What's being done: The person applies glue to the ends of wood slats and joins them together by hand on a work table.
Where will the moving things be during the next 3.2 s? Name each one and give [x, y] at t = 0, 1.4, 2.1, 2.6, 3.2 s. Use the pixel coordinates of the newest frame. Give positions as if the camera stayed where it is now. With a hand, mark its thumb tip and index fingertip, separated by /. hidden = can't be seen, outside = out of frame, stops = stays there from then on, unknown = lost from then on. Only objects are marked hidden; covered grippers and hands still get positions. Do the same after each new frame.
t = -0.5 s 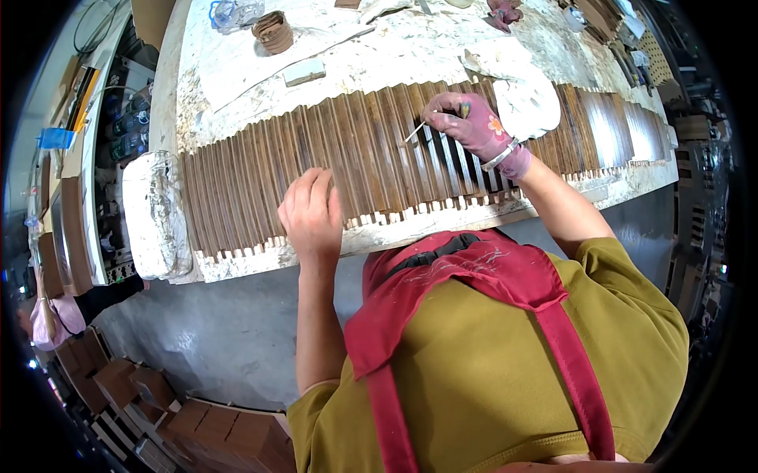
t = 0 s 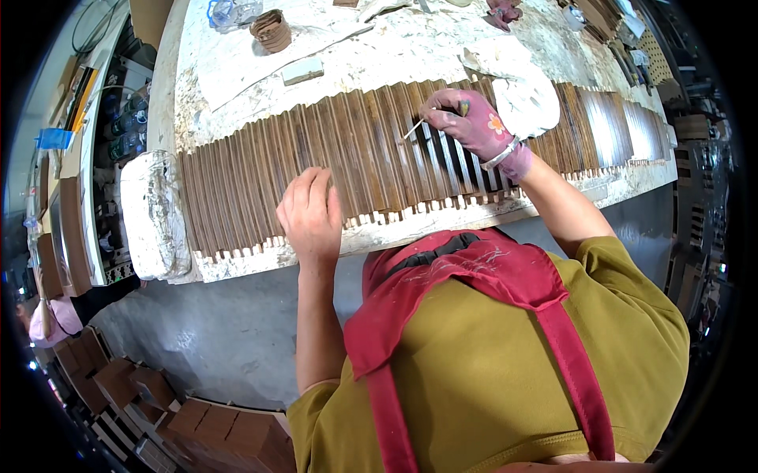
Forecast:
thin applicator stick: [415, 128] [404, 151] [404, 155] [396, 114] [402, 74]
right hand: [430, 114]/[432, 121] [419, 138]/[421, 140] [418, 140]/[418, 142] [411, 97]/[411, 105] [403, 64]/[400, 70]

